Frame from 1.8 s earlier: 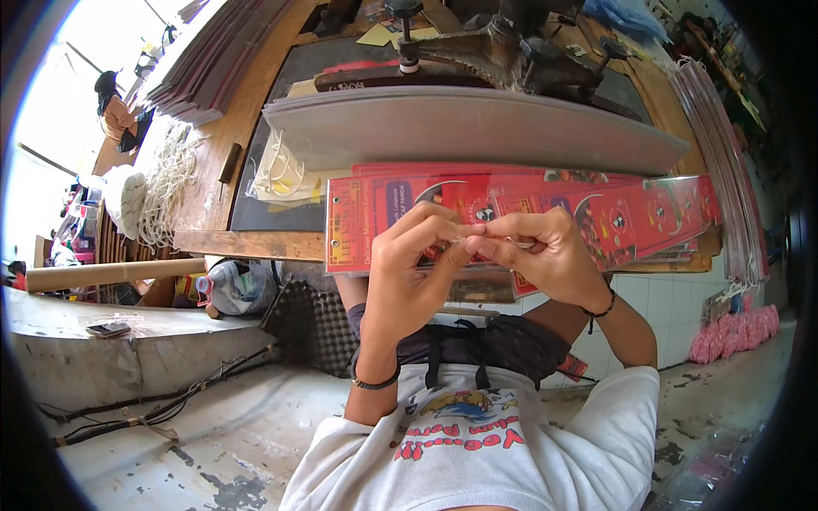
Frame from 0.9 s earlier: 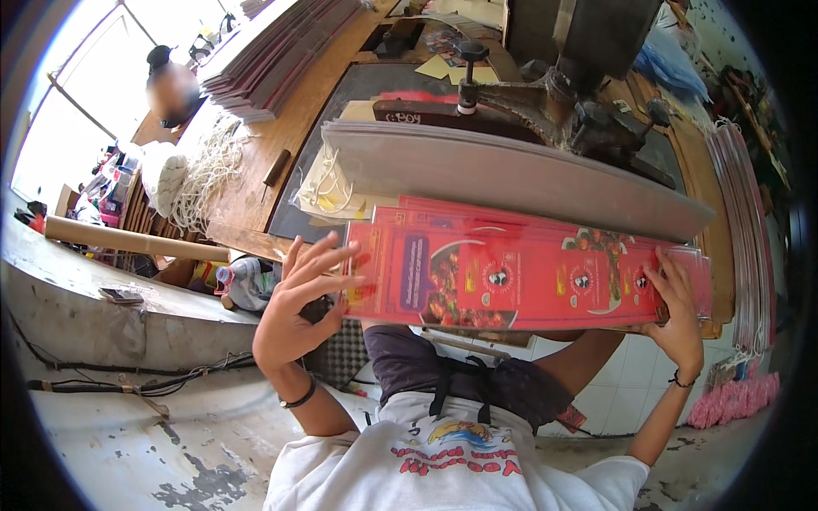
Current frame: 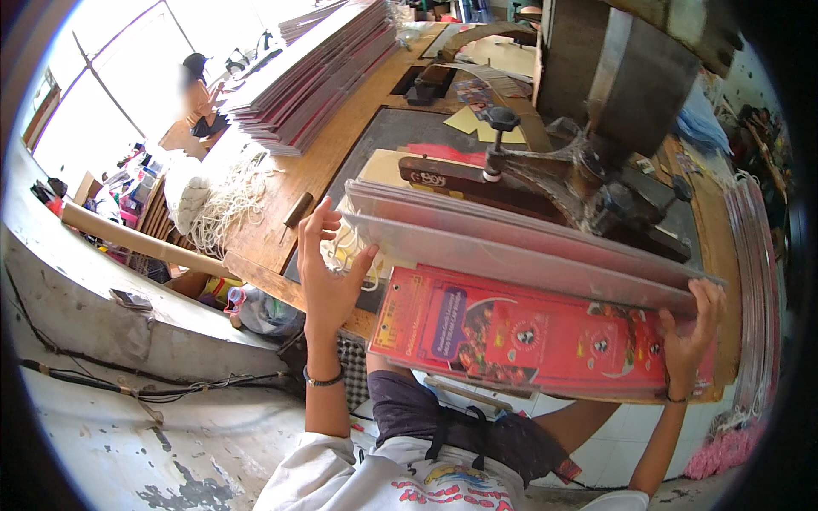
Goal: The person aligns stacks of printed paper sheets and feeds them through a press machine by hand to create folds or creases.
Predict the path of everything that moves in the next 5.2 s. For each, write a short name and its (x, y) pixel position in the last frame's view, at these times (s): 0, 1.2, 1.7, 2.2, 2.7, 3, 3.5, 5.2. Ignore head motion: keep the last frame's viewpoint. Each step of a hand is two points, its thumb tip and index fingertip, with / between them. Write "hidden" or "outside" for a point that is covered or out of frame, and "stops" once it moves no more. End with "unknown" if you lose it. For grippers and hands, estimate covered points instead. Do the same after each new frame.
single red printed strip with string loop: (534, 263) (503, 272) (527, 265) hidden hidden hidden hidden hidden
bundle of red printed strips with grey backs and white strings: (537, 235) (506, 262) (527, 247) (552, 254) (554, 251) (543, 302) (540, 308) (585, 336)
left hand: (374, 244)/(337, 204) (369, 252)/(338, 204) (376, 252)/(342, 202) (379, 221)/(369, 188) (365, 205)/(364, 185) (288, 261)/(288, 224) (354, 279)/(338, 233) (464, 402)/(565, 299)
right hand: (676, 304)/(695, 284) (682, 331)/(698, 315) (671, 320)/(686, 306) (696, 306)/(735, 281) (698, 304)/(725, 281) (717, 325)/(743, 303) (700, 347)/(736, 308) (711, 391)/(735, 388)

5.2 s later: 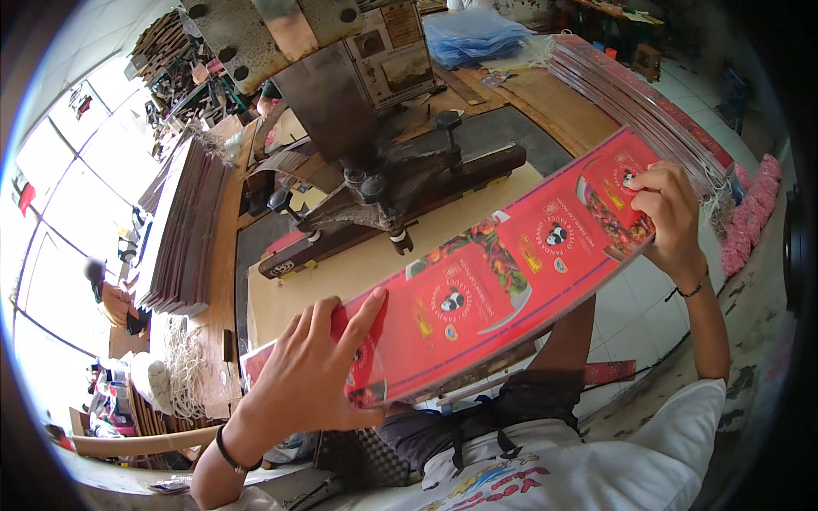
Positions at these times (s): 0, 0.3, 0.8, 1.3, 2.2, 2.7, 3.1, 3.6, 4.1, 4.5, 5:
bundle of red printed strips with grey backs and white strings: (473, 287) (453, 302) (440, 321) (468, 233) (644, 24) (459, 5) (210, 48) (493, 98) (450, 122) (569, 70) (646, 107)
left hand: (381, 407)/(376, 291) (374, 392)/(375, 304) (352, 412)/(356, 335) (325, 313)/(354, 234) (633, 115)/outside (412, 23)/outside (242, 61)/(220, 12) (570, 189)/(402, 49) (536, 260)/(422, 140) (624, 243)/(501, 108) (685, 245)/(604, 156)
right hand: (618, 229)/(638, 205) (596, 283)/(575, 217) (596, 288)/(555, 238) (661, 230)/(672, 185) (638, 238)/(626, 120) (572, 208)/(562, 157) (525, 269)/(500, 190) (502, 325)/(492, 162) (513, 321)/(491, 199) (560, 318)/(557, 199) (638, 373)/(621, 283)

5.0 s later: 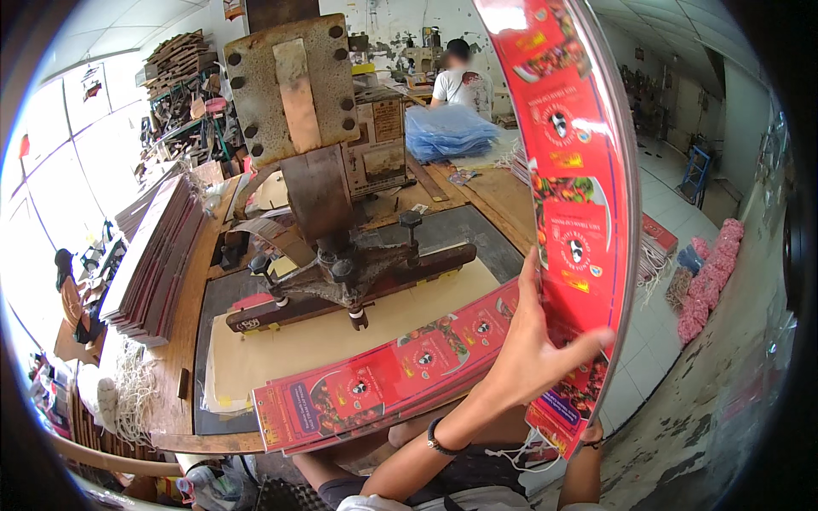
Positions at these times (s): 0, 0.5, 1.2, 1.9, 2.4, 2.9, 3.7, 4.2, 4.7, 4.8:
bundle of red printed strips with grey backs and white strings: (578, 211) (526, 251) (531, 260) (514, 271) (536, 209) (572, 161) (559, 184) (566, 187) (567, 195) (570, 195)
left hand: (597, 319)/(536, 254) (508, 352)/(605, 301) (573, 365)/(539, 299) (579, 367)/(527, 312) (518, 377)/(503, 327) (463, 383)/(426, 335) stops
right hand: (570, 430)/(556, 359) (565, 473)/(525, 417) (581, 444)/(584, 371) (546, 446)/(567, 382) (645, 334)/(667, 283) (643, 207)/(645, 184) (633, 216)/(639, 200) (628, 215)/(635, 206) (653, 226)/(658, 212) (662, 216)/(663, 206)

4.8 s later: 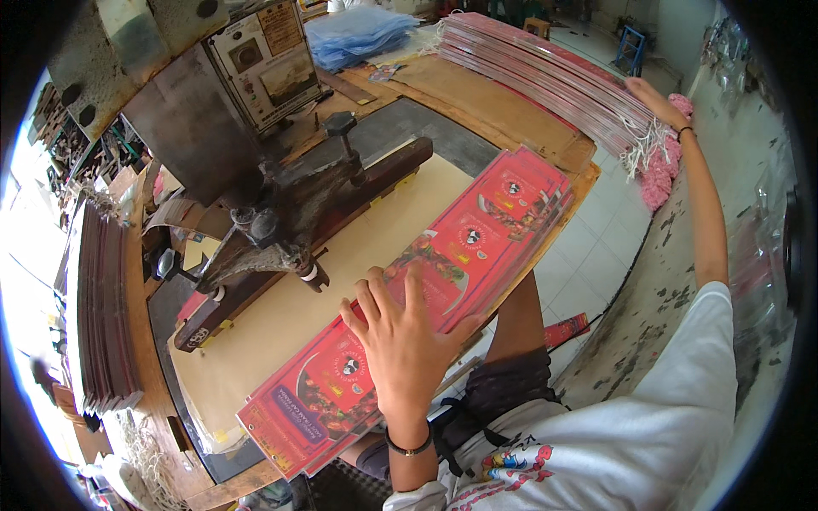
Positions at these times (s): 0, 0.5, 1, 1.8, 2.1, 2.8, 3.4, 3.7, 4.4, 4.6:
stack of red printed strips without strings: (418, 303) (418, 303) (402, 323) (399, 324) (403, 321) (401, 319) (369, 320) (362, 290) (373, 313) (369, 320)
left hand: (472, 317)/(413, 270) (473, 317)/(412, 266) (469, 314)/(410, 265) (270, 448)/(248, 421) (302, 435)/(252, 413) (320, 444)/(247, 413) (218, 461)/(185, 450) (216, 424)/(173, 412) (263, 427)/(219, 409) (272, 432)/(228, 417)
right hand: (630, 85)/(625, 76) (665, 79)/(661, 87) (523, 148)/(509, 120) (556, 161)/(544, 152) (541, 161)/(542, 158) (531, 145)/(535, 162) (565, 111)/(551, 105) (532, 135)/(533, 119) (534, 190)/(532, 162) (528, 190)/(532, 162)

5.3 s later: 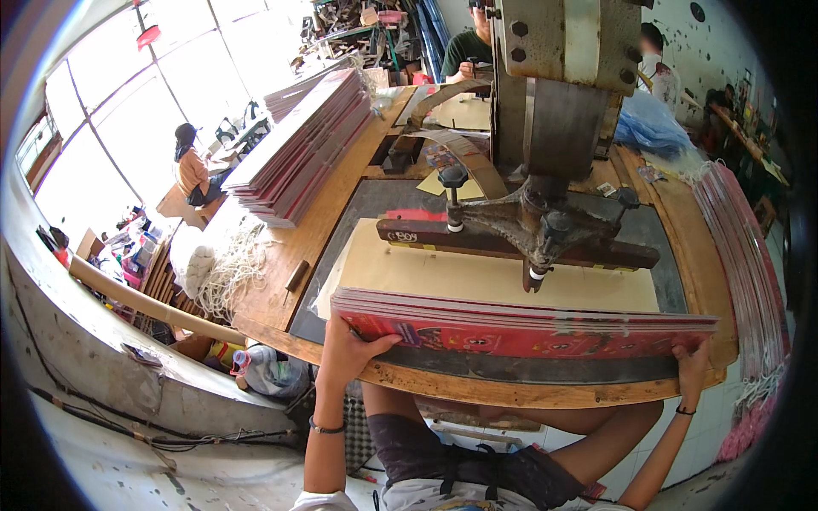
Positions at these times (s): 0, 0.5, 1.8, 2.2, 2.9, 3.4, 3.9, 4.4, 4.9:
stack of red printed strips without strings: (524, 330) (524, 328) (526, 328) (523, 331) (518, 354) (517, 358) (518, 346) (521, 339) (523, 333)
left hand: (398, 335)/(365, 298) (391, 332)/(359, 294) (386, 328)/(360, 300) (386, 333)/(362, 309) (383, 347)/(364, 317) (378, 349)/(364, 317) (387, 346)/(369, 315) (387, 341)/(369, 314) (388, 335)/(375, 318)
right hand: (675, 350)/(689, 329) (673, 347)/(690, 324) (691, 342)/(702, 318) (695, 347)/(702, 325) (693, 359)/(689, 337) (693, 358)/(689, 331) (692, 357)/(688, 331) (690, 353)/(687, 328) (699, 355)/(702, 320)

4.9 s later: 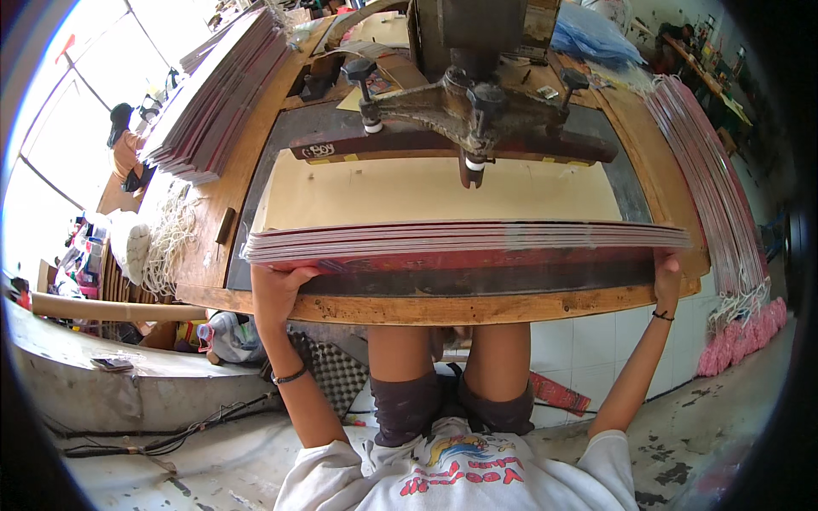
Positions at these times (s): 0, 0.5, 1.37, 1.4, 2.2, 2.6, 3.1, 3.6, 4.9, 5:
stack of red printed strips without strings: (470, 243) (470, 243) (470, 254) (470, 254) (472, 285) (479, 282) (475, 273) (472, 267) stops
left hand: (321, 266)/(307, 250) (312, 270)/(296, 244) (320, 277)/(293, 255) (320, 279)/(293, 257) (305, 266)/(293, 263) (304, 268)/(292, 264) (316, 284)/(297, 261) (322, 285)/(297, 259) stops
right hand: (668, 263)/(666, 228) (671, 258)/(664, 225) (663, 261)/(654, 239) (662, 262)/(654, 239) (649, 247)/(659, 247) (647, 247)/(655, 247) (664, 261)/(656, 245) stops

